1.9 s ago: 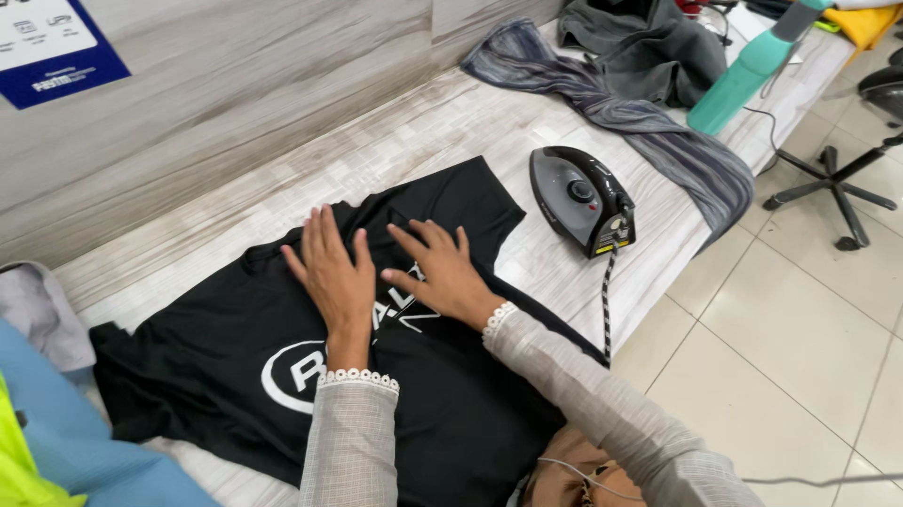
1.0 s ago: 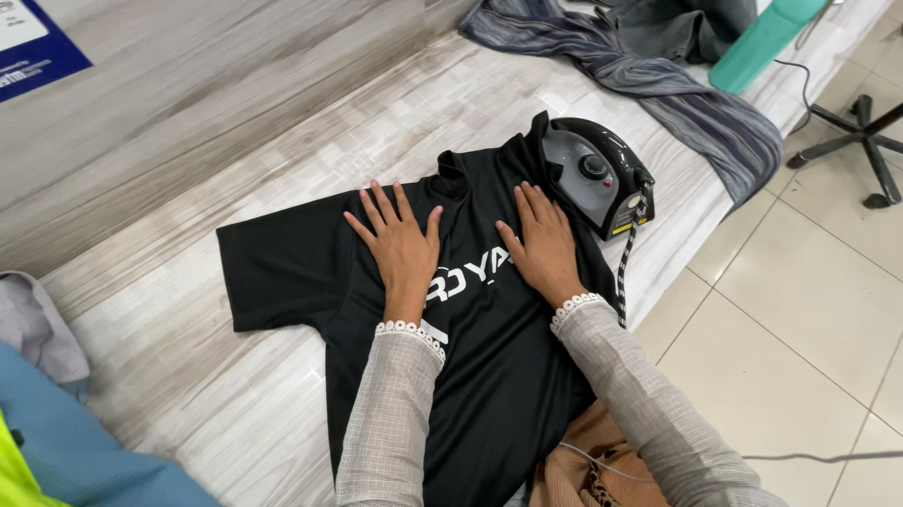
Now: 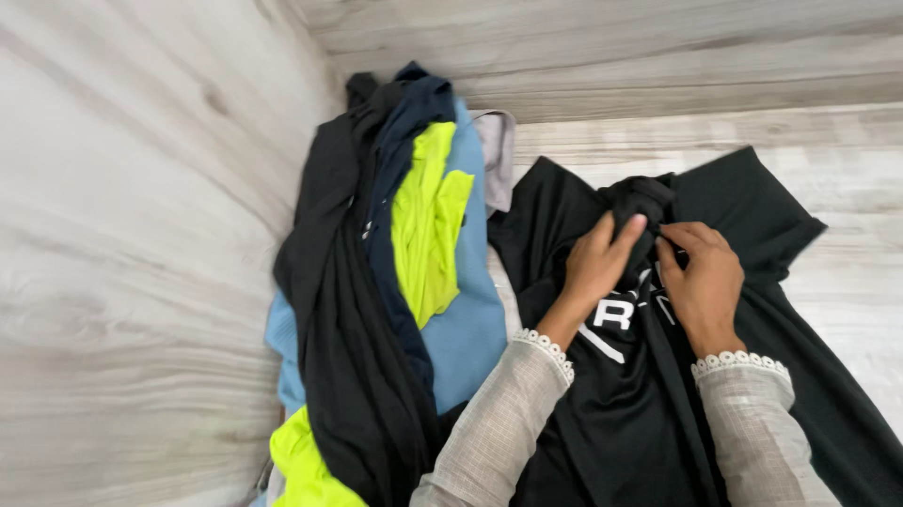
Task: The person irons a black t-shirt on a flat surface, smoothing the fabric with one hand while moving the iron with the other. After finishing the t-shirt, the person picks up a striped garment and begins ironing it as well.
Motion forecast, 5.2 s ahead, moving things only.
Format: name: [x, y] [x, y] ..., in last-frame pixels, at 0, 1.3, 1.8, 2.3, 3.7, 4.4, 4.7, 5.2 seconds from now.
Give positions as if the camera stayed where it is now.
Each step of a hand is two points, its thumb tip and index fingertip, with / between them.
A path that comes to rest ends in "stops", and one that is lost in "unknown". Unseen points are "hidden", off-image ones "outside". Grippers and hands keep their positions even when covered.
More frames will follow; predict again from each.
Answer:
black t-shirt with white logo: [656, 331] [634, 363] [418, 336] [422, 339] hidden hidden hidden hidden
blue-grey striped garment: outside outside hidden hidden outside outside outside [751, 170]
left hand: [637, 219]/[624, 223] [628, 122]/[643, 136] [424, 67]/[398, 12] [426, 136]/[409, 104] outside/[901, 240] outside [821, 172]/[812, 132] [797, 255]/[788, 211]
right hand: [662, 243]/[664, 231] [619, 404]/[656, 320] [485, 445]/[479, 335] [605, 371]/[605, 322] outside outside outside outside

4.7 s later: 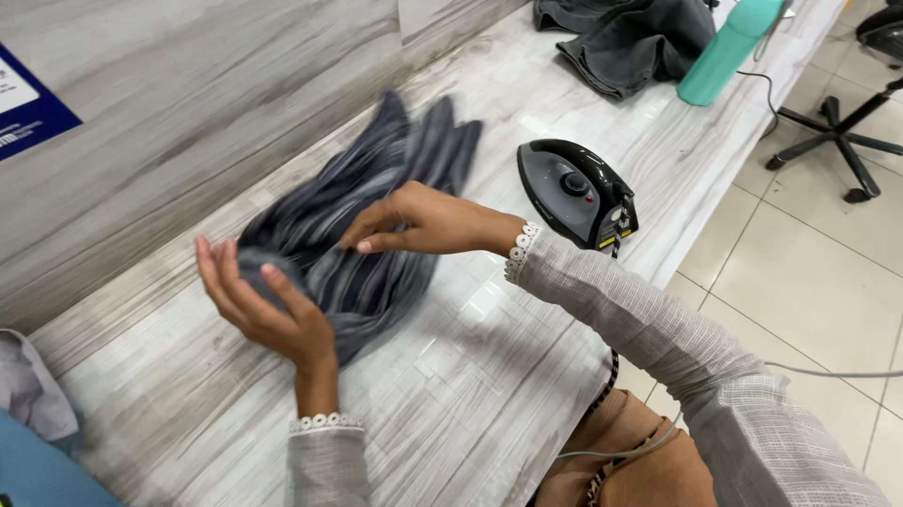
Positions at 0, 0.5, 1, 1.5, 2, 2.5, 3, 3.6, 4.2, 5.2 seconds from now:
black and grey iron: [576, 192] [576, 192] [576, 192] [576, 192] [576, 192] [576, 192] [566, 195] [556, 198] [409, 338] [484, 291]
blue-grey striped garment: [360, 232] [259, 266] [279, 293] [359, 377] [390, 334] [189, 250] [294, 277] [313, 358] stops
left hand: [266, 263]/[236, 238] [355, 285]/[323, 260] [411, 317]/[401, 296] [271, 339]/[257, 302] [269, 423]/[218, 401] outside outside [383, 359]/[339, 331] [304, 363]/[274, 331] [388, 349]/[352, 320]
right hand: [374, 251]/[360, 243] [518, 224]/[509, 195] [391, 224]/[399, 185] [452, 239]/[449, 219] [500, 172]/[511, 181] [364, 91]/[344, 93] [441, 135]/[448, 113] [516, 223]/[523, 187] [436, 348]/[431, 309] [499, 290]/[490, 247]

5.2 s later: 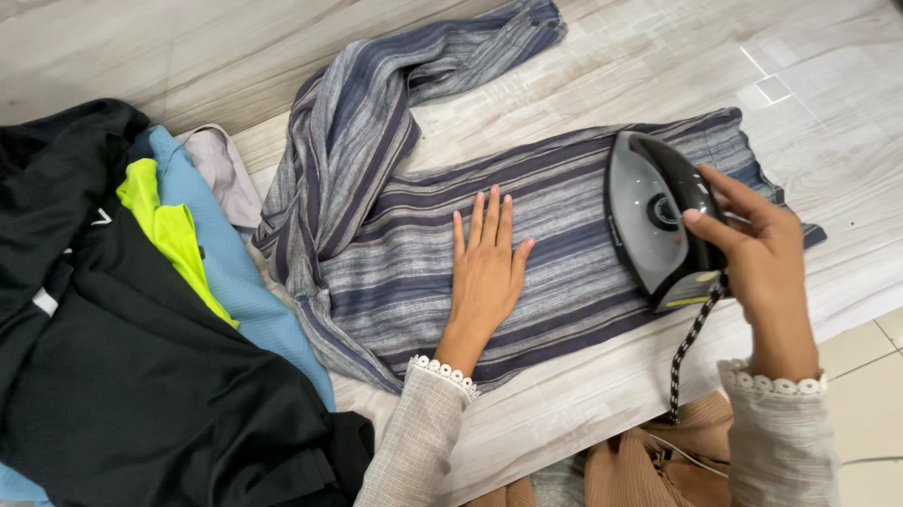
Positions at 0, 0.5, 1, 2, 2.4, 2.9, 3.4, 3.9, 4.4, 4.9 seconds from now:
black and grey iron: [663, 218] [744, 204] [495, 254] [619, 264] [606, 254] [607, 245] [608, 239] [736, 188] [335, 368] [349, 382]
left hand: [531, 239]/[506, 197] [531, 236]/[508, 194] [449, 217]/[427, 183] [526, 210]/[503, 174] [526, 208]/[501, 171] [527, 210]/[500, 173] [527, 213]/[502, 174] [535, 208]/[511, 175] [310, 359]/[272, 339] [295, 389]/[261, 372]
right hand: [689, 222]/[701, 168] [770, 207]/[797, 159] [511, 247]/[500, 201] [634, 271]/[641, 220] [616, 266]/[622, 215] [616, 263]/[621, 213] [622, 252]/[629, 204] [759, 167]/[780, 141] [376, 371]/[331, 307] [378, 382]/[314, 323]

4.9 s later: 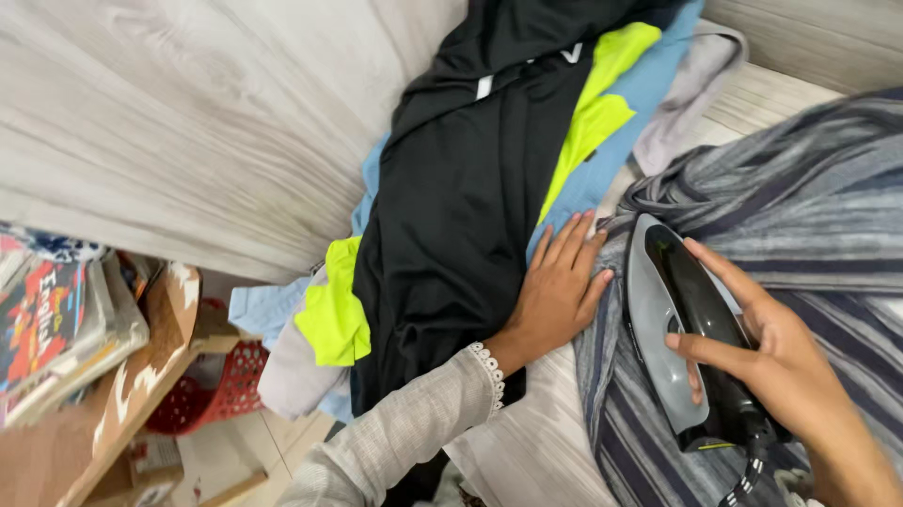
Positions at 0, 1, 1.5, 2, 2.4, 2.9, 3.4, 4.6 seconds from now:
black and grey iron: [684, 331] [815, 337] outside outside outside outside hidden hidden
blue-grey striped garment: [783, 253] [675, 199] [728, 251] [678, 295] [656, 272] [653, 284] [563, 256] [487, 281]
left hand: [603, 265]/[597, 224] [507, 206]/[431, 112] [658, 147]/[664, 116] [605, 395]/[630, 345] [651, 213]/[652, 155] [535, 110]/[561, 138] outside outside
right hand: [672, 347]/[681, 248] [819, 324]/[844, 253] outside outside outside outside [459, 305]/[469, 164] [451, 153]/[480, 77]

